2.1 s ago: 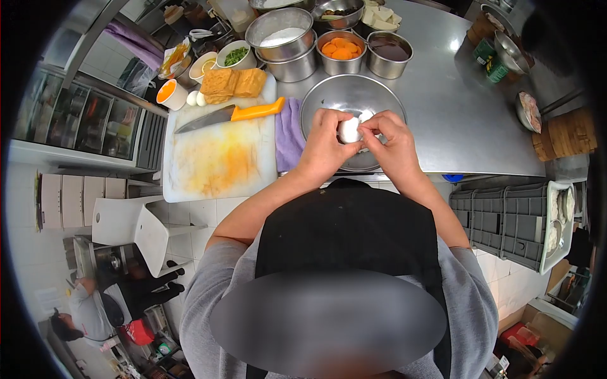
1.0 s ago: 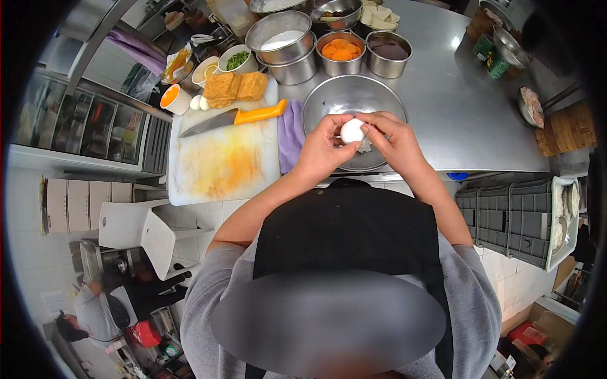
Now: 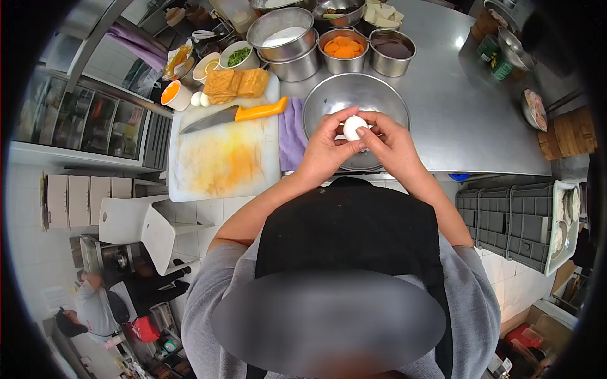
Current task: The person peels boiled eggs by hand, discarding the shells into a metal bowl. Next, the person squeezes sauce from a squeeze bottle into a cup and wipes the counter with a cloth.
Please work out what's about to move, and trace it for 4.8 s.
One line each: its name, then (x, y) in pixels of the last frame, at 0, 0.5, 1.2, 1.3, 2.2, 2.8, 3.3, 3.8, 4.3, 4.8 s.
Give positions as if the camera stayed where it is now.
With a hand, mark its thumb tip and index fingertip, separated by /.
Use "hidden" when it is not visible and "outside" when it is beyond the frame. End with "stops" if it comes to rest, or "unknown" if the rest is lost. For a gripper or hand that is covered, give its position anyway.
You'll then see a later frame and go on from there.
white boiled egg: (355, 128) (354, 132) (352, 136) (352, 136) (356, 136) (355, 131) (357, 132) (361, 133) (366, 137) (348, 129)
left hand: (366, 141)/(355, 113) (366, 145)/(352, 117) (365, 145)/(351, 121) (364, 146)/(351, 122) (366, 150)/(358, 121) (355, 142)/(353, 115) (358, 142)/(358, 116) (362, 143)/(358, 120) (365, 146)/(364, 122) (350, 129)/(347, 111)
right hand: (362, 127)/(358, 117) (370, 127)/(363, 120) (365, 130)/(363, 122) (366, 131)/(363, 123) (367, 133)/(364, 124) (384, 116)/(381, 111) (369, 127)/(365, 117) (373, 129)/(369, 118) (382, 119)/(377, 114) (388, 118)/(384, 110)

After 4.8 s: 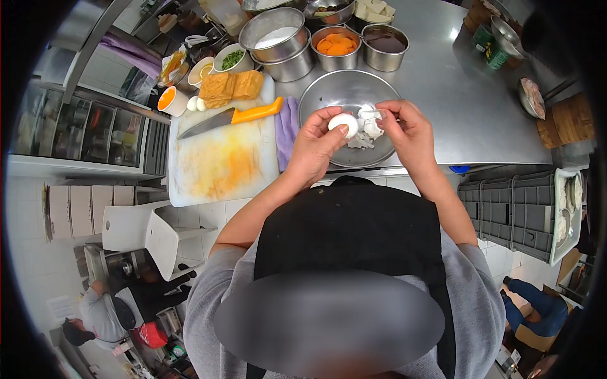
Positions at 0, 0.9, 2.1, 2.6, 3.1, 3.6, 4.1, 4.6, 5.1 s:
left hand: (345, 126)/(341, 107) (353, 133)/(348, 107) (355, 138)/(352, 116) (358, 139)/(350, 117) (356, 142)/(348, 121) (353, 139)/(337, 114) (357, 142)/(344, 116) (352, 138)/(339, 111) (356, 143)/(345, 116)
right hand: (382, 112)/(378, 104) (363, 128)/(356, 111) (364, 120)/(361, 113) (364, 119)/(359, 115) (359, 122)/(355, 115) (370, 115)/(364, 110) (361, 128)/(365, 123) (375, 119)/(377, 116) (357, 126)/(352, 118)

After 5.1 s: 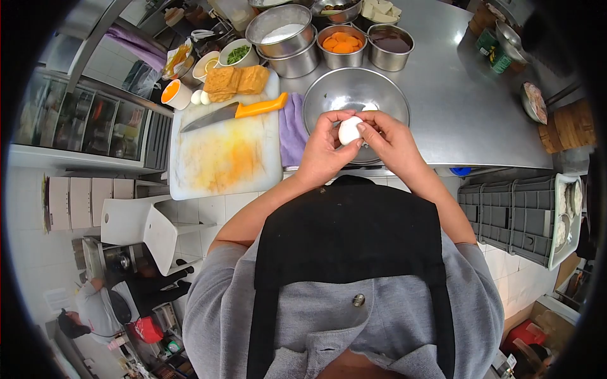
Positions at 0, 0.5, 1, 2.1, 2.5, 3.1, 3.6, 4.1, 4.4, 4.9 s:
left hand: (360, 139)/(350, 112) (360, 142)/(349, 116) (362, 141)/(351, 115) (348, 126)/(351, 113) (355, 130)/(355, 116) (353, 125)/(352, 112) (341, 120)/(350, 101) (346, 126)/(348, 100) (342, 129)/(355, 106) (351, 142)/(355, 100)
right hand: (362, 122)/(357, 114) (369, 124)/(359, 115) (366, 123)/(361, 118) (377, 117)/(376, 110) (368, 126)/(364, 116) (370, 116)/(364, 108) (382, 106)/(377, 100) (361, 129)/(357, 115) (366, 120)/(365, 116) (366, 131)/(364, 119)

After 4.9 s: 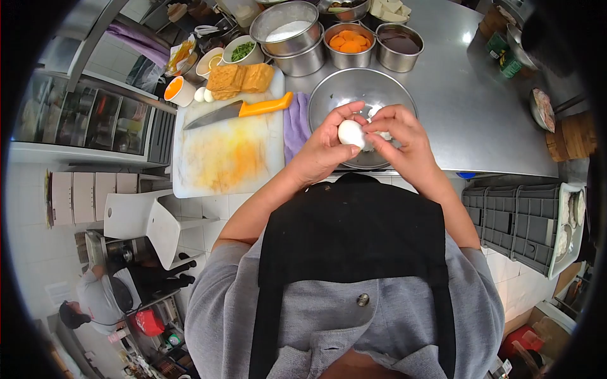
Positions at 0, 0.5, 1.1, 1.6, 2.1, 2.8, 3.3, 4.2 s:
white boiled egg: (352, 134) (348, 132) (349, 133) (346, 122) (351, 127) (334, 132) (297, 127) (311, 125)
left hand: (357, 149)/(362, 104) (356, 149)/(355, 102) (358, 148)/(359, 103) (342, 121)/(355, 106) (341, 112)/(367, 119) (322, 108)/(357, 129) (276, 112)/(298, 105) (297, 110)/(324, 106)
right hand: (372, 138)/(371, 126) (375, 130)/(373, 123) (365, 139)/(369, 133) (381, 127)/(381, 123) (357, 136)/(363, 123) (380, 136)/(380, 130) (362, 132)/(366, 131) (361, 116)/(361, 115)

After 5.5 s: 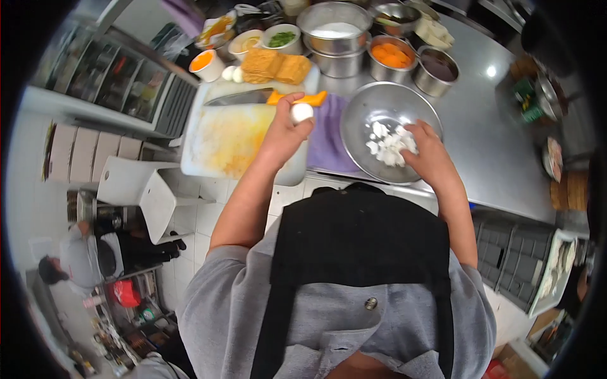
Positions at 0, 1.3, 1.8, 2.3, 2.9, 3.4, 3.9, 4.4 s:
white boiled egg: (302, 114) (263, 122) (263, 122) (262, 119) (212, 84) (218, 85) stops
large steel mixing bowl: (391, 132) (385, 102) (328, 2) stops
left hand: (314, 115)/(304, 95) (221, 124)/(235, 128) (267, 133)/(251, 112) (267, 123)/(254, 110) (219, 80)/(204, 82) (213, 73)/(199, 78) (204, 72)/(193, 76) (198, 78)/(193, 75)
right hand: (406, 148)/(405, 127) (427, 105)/(422, 95) (369, 9)/(364, 21) (338, 144)/(338, 131) (343, 141)/(344, 134) stops

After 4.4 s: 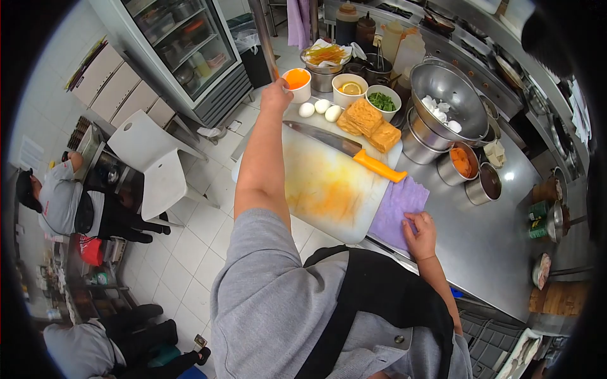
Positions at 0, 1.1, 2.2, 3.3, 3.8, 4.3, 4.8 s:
white paper cup of orange sauce: (297, 85) (295, 89) (464, 233) stops
left hand: (290, 92)/(285, 85) (287, 102)/(284, 91) (448, 238)/(460, 216) (301, 338)/(296, 335) (318, 338)/(306, 334) stops
right hand: (405, 221)/(408, 216) (406, 221)/(408, 216) (442, 258)/(444, 256) (330, 284)/(339, 282) (365, 205)/(368, 199) (358, 161)/(364, 157) (373, 176)/(377, 173)

